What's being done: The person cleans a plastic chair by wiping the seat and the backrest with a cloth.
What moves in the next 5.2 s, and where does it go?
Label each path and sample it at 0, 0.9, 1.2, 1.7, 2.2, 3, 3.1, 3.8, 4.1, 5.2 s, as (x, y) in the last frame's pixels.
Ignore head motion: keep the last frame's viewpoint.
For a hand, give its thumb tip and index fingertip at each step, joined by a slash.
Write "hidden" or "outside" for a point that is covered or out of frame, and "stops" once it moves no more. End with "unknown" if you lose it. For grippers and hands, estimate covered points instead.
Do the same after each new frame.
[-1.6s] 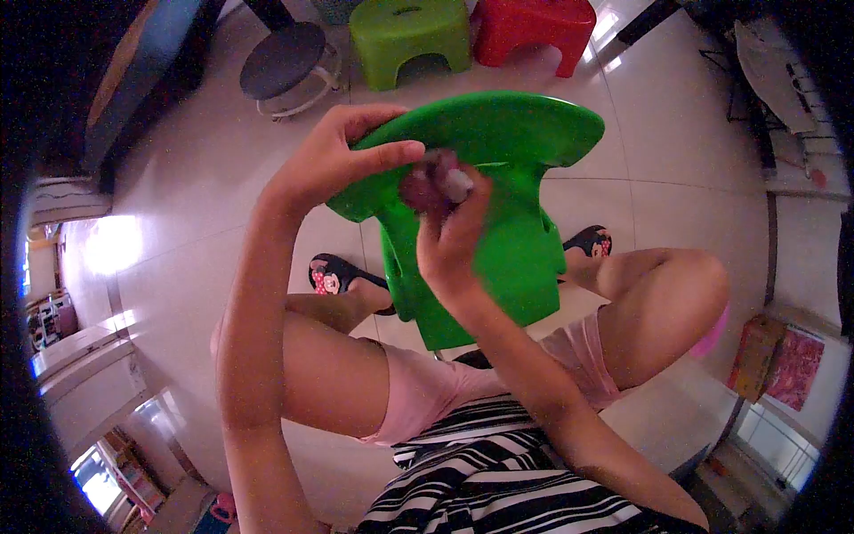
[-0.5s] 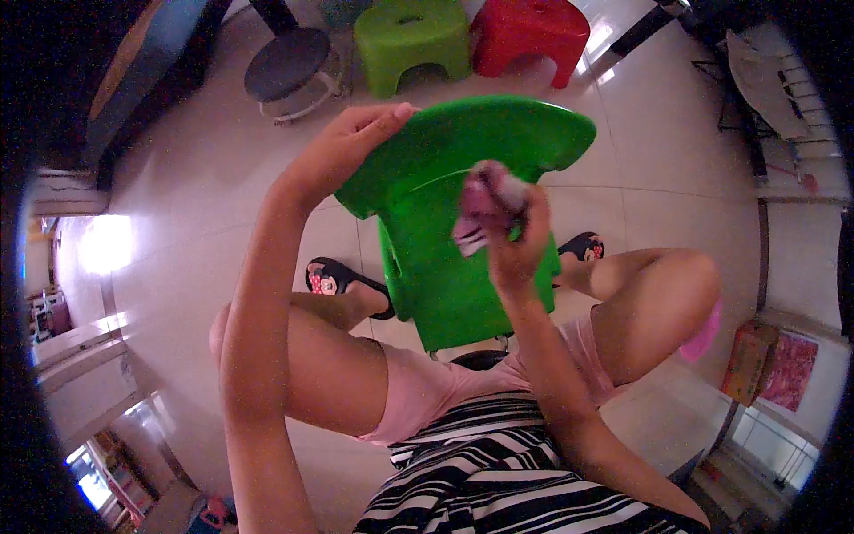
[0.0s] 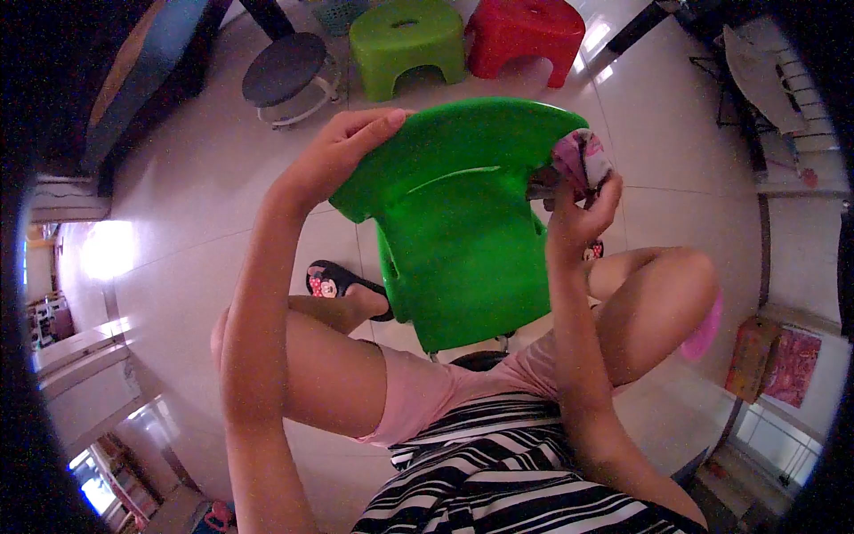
pink and white cloth: (574, 166) (467, 158) (402, 189) (374, 214) (584, 163) (477, 135) (453, 142) (402, 194) (530, 166) (454, 180)
left hand: (399, 117)/(414, 129) (399, 116)/(410, 125) (399, 118)/(413, 123) (399, 115)/(409, 127) (400, 117)/(412, 125) (389, 97)/(416, 123) (383, 92)/(415, 123) (407, 130)/(414, 126) (414, 155)/(416, 126) (412, 165)/(413, 126)
right hand: (570, 177)/(591, 167) (463, 173)/(489, 144) (406, 203)/(422, 164) (392, 231)/(391, 189) (571, 173)/(599, 166) (478, 156)/(504, 139) (450, 167)/(477, 143) (409, 215)/(426, 181) (527, 186)/(551, 167) (448, 189)/(470, 178)

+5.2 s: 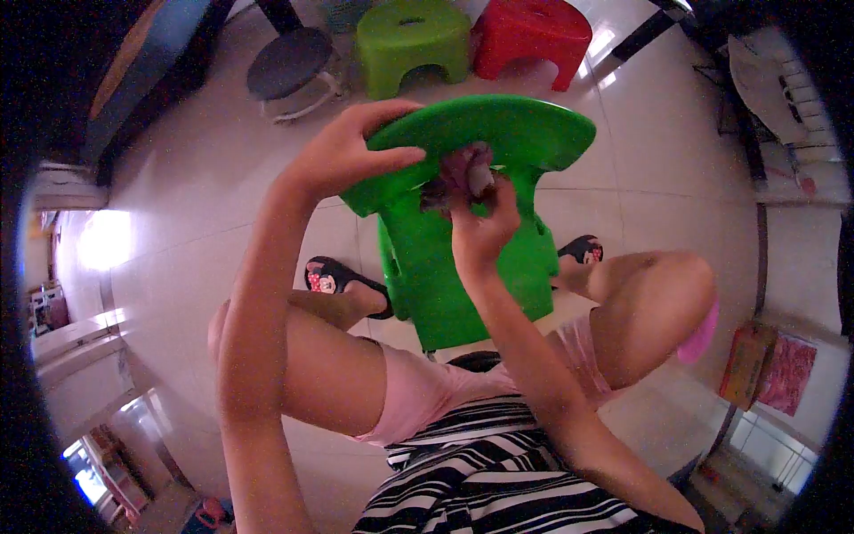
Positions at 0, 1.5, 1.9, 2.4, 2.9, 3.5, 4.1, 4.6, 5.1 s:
pink and white cloth: (460, 178) (565, 175) (531, 174) (411, 197) (392, 240) (543, 215) (500, 145) (487, 147) (477, 167)
left hand: (421, 160)/(423, 121) (415, 117)/(415, 125) stops
right hand: (453, 186)/(476, 177) (557, 185)/(579, 178) (518, 180)/(541, 176) (405, 217)/(424, 201) (393, 256)/(404, 226) (554, 204)/(559, 185) (519, 154)/(508, 122) (503, 165)/(487, 145) (491, 188)/(480, 171)

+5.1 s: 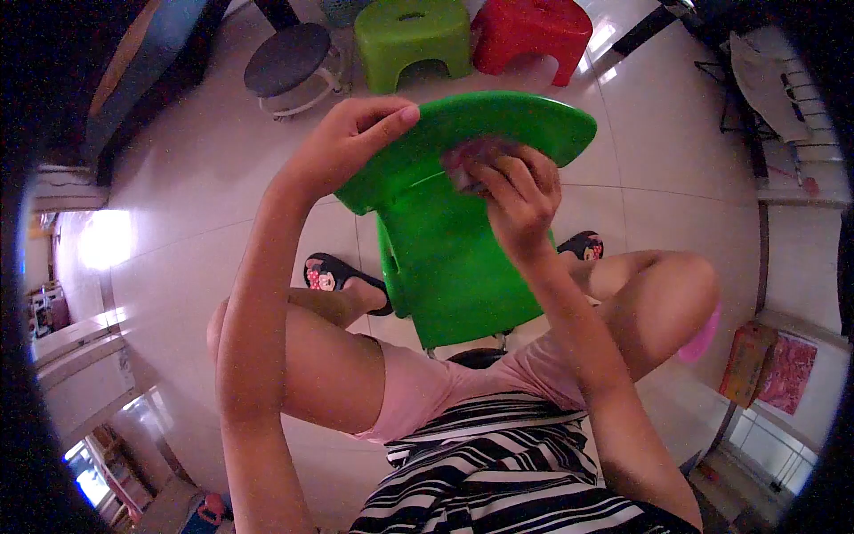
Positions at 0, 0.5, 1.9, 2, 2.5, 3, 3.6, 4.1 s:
pink and white cloth: (476, 163) (475, 182) (511, 155) (489, 137) (468, 180) (418, 153) (401, 189) (381, 213)
left hand: (415, 118)/(411, 129) (418, 114)/(414, 127) (395, 91)/(415, 124) (395, 89)/(416, 122) (397, 91)/(416, 123) (389, 90)/(404, 115) (391, 82)/(421, 118) (388, 81)/(424, 113)
right hand: (491, 184)/(479, 167) (489, 192)/(478, 176) (527, 170)/(519, 147) (506, 153)/(502, 129) (478, 192)/(472, 178) (439, 168)/(419, 149) (414, 207)/(399, 186) (393, 227)/(382, 215)

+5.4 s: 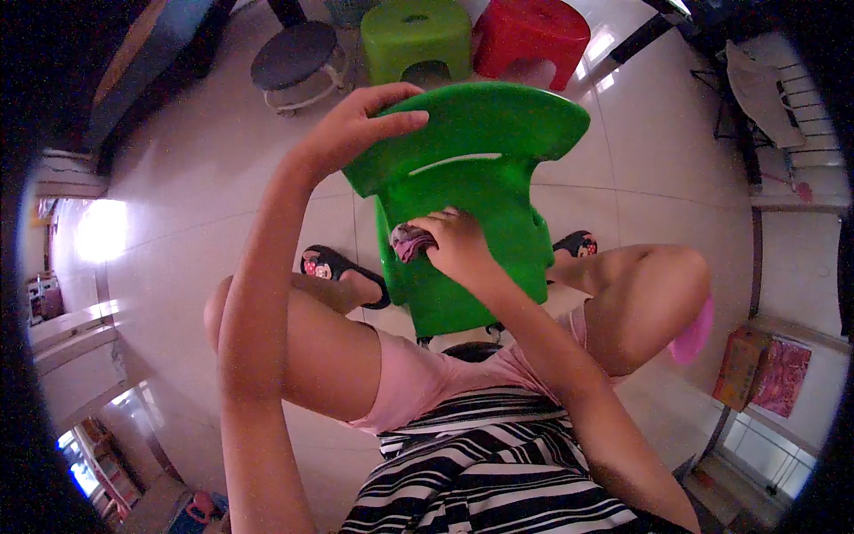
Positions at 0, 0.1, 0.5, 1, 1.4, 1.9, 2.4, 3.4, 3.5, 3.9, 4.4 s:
green plastic chair: (464, 204) (463, 203) (467, 200) (462, 171) stops
pink and white cloth: (412, 242) (410, 242) (409, 239) (403, 202) (404, 197) (409, 160) (415, 202) (440, 224) (441, 207) (448, 170) (452, 203)
left hand: (429, 121)/(423, 110) (428, 119)/(423, 111) (427, 111)/(420, 94) (411, 51)/(405, 39) (368, 204)/(364, 199) (374, 203)/(374, 198) stops
right hand: (430, 243)/(415, 222) (431, 251)/(415, 225) (432, 248)/(416, 226) (427, 207)/(417, 187) (424, 199)/(417, 181) (422, 164)/(419, 147) (439, 202)/(427, 187) (462, 226)/(447, 209) (467, 206)/(451, 190) (474, 167)/(454, 153) (477, 211)/(463, 190)

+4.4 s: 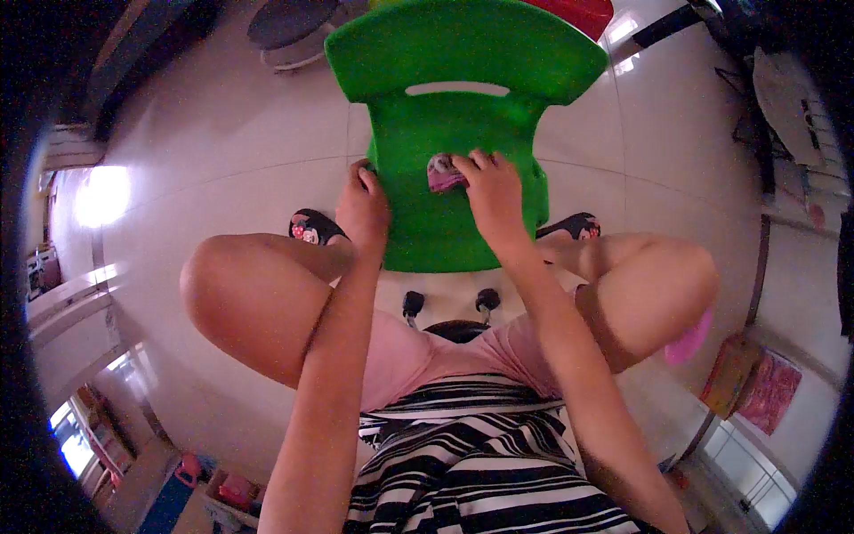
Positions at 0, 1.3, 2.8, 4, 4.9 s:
pink and white cloth: (446, 172) (480, 145) (454, 225) (446, 134) (432, 236)
right hand: (472, 182)/(459, 159) (505, 142)/(487, 128) (480, 228)/(464, 209) (470, 137)/(456, 120) (457, 243)/(441, 225)

